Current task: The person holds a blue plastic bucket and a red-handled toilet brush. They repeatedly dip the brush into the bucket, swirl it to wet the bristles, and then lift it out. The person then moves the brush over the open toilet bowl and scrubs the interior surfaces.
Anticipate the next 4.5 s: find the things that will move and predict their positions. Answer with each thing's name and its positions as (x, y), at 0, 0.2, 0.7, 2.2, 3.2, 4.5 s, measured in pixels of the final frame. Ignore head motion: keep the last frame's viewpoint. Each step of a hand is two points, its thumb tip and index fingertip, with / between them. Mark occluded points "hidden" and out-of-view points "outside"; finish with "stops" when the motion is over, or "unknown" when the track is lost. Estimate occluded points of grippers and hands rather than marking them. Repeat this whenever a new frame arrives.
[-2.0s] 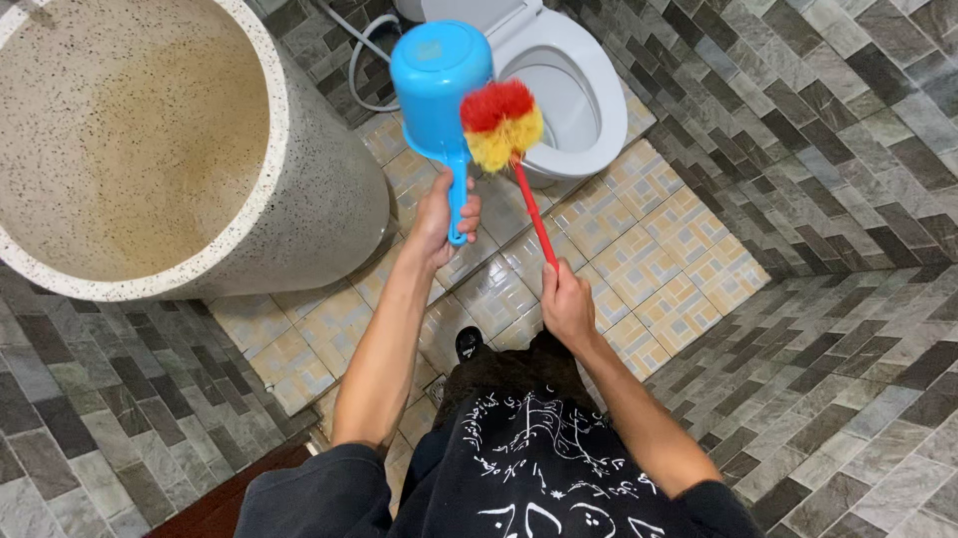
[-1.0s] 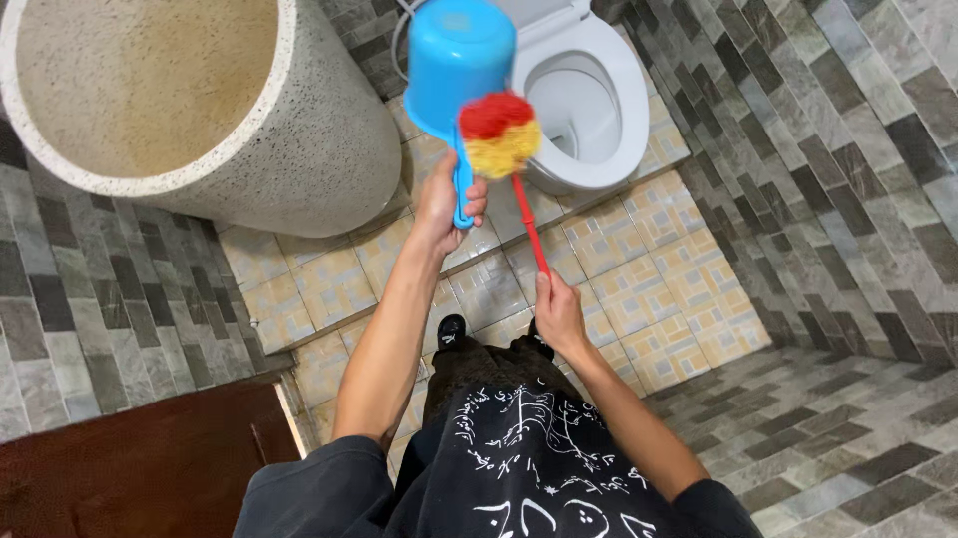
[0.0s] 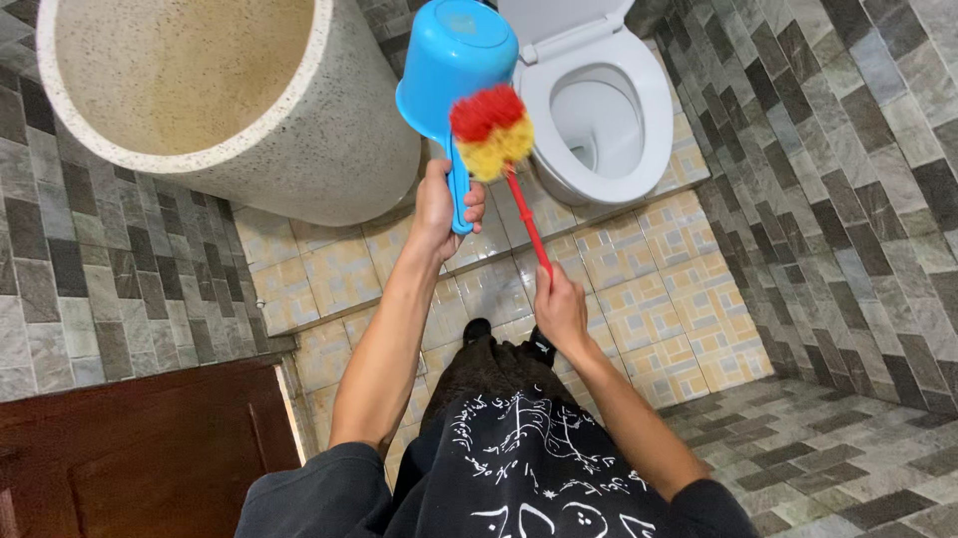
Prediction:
red and yellow toilet brush: (510, 176) (516, 167) (531, 168) (552, 156) (564, 156) (533, 145)
right hand: (541, 265)/(542, 275) (542, 263)/(544, 273) (548, 265)/(547, 280) (548, 259)/(548, 276) (562, 260)/(561, 272) (566, 252)/(567, 259)

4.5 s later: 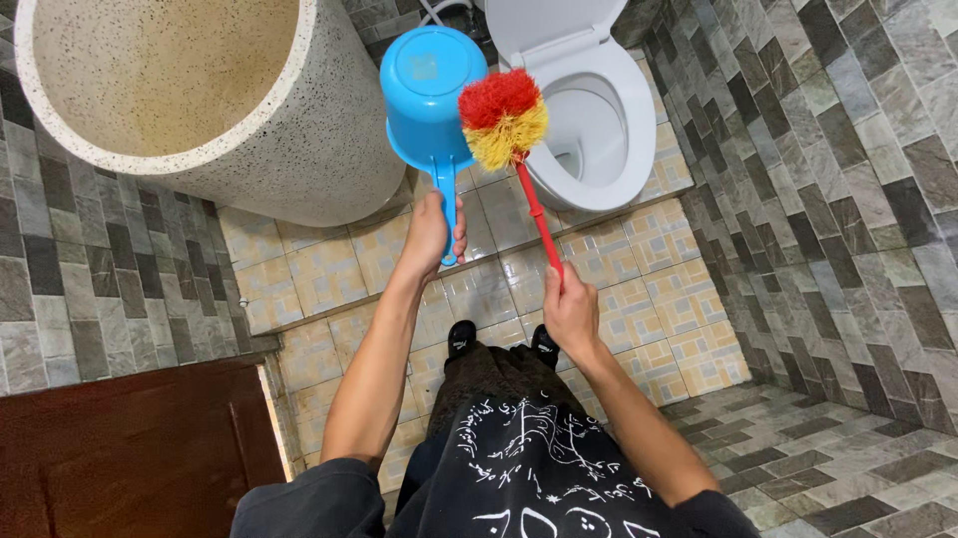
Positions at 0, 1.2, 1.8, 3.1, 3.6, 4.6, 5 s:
blue plastic water dipper: (431, 102) (458, 104) (437, 90) (461, 95) (432, 84) (461, 122) (493, 143)
red and yellow toilet brush: (519, 164) (559, 131) (540, 149) (564, 117) (532, 166) (550, 143) (569, 149)
left hand: (439, 193)/(461, 205) (452, 194)/(473, 210) (437, 180)/(458, 196) (450, 191)/(472, 211) (434, 178)/(460, 191) (459, 203)/(467, 228) (477, 210)/(481, 237)
right hand: (550, 268)/(552, 275) (568, 247)/(567, 262) (556, 264)/(554, 274) (568, 238)/(565, 257) (552, 278)/(555, 292) (562, 260)/(561, 270) (568, 263)/(569, 275)

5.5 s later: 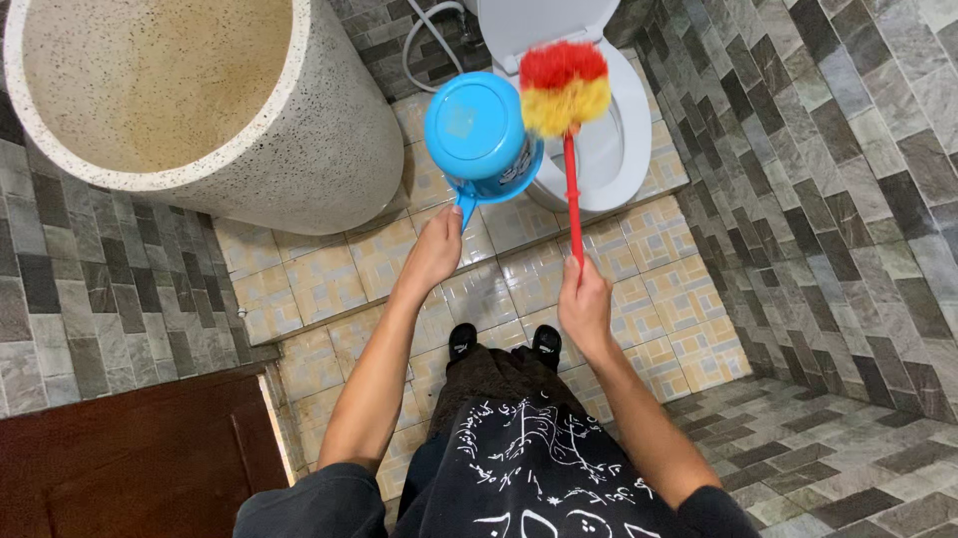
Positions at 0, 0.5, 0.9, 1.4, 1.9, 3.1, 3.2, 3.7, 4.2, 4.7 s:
blue plastic water dipper: (482, 139) (471, 134) (455, 137) (455, 147) (447, 152) (437, 140) (437, 134) (432, 125) (445, 125) (457, 114)
red and yellow toilet brush: (569, 143) (563, 145) (548, 169) (539, 169) (537, 173) (517, 168) (523, 164) (524, 143) (528, 159) (586, 141)
left hand: (455, 207)/(459, 224) (444, 204)/(446, 219) (434, 205)/(434, 220) (432, 211)/(422, 216) (426, 214)/(421, 225) (464, 209)/(465, 220) (463, 209)/(461, 220) (461, 201)/(457, 213) (436, 193)/(465, 198) (429, 191)/(455, 212)
right hand: (569, 259)/(568, 269) (572, 258)/(571, 270) (568, 274)/(569, 283) (561, 269)/(566, 282) (562, 269)/(567, 283) (553, 272)/(559, 284) (550, 267)/(556, 282) (545, 250)/(548, 262) (556, 261)/(558, 280) (589, 257)/(580, 282)

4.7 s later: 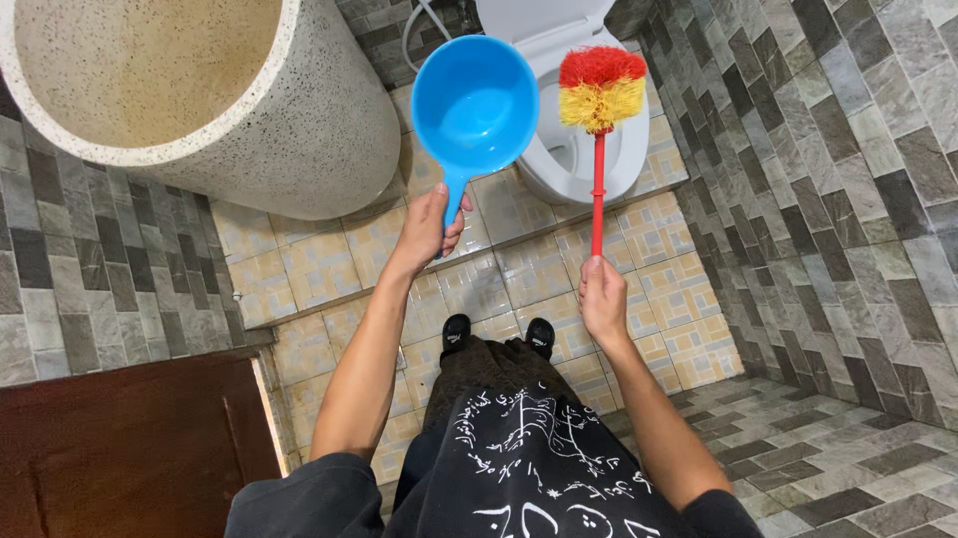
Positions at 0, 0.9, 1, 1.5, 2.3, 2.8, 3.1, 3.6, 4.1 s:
blue plastic water dipper: (473, 109) (494, 142) (489, 141) (484, 161) (451, 122) (439, 91) (430, 89) (412, 90) (390, 101)
red and yellow toilet brush: (600, 143) (509, 176) (505, 181) (510, 195) (496, 153) (474, 130) (464, 120) (483, 96) (470, 94)
left hand: (440, 184)/(465, 207) (470, 211)/(452, 229) (472, 211)/(455, 228) (472, 222)/(457, 239) (450, 193)/(445, 207) (432, 177)/(432, 162) (421, 174)/(425, 159) (412, 173)/(417, 159) (392, 181)/(398, 170)
right hand: (596, 259)/(586, 284) (572, 261)/(572, 234) (560, 259)/(552, 234) (565, 251)/(561, 235) (548, 238)/(532, 232) (525, 220)/(512, 214) (515, 212)/(502, 207) (522, 198)/(507, 193) (514, 189)/(501, 187)

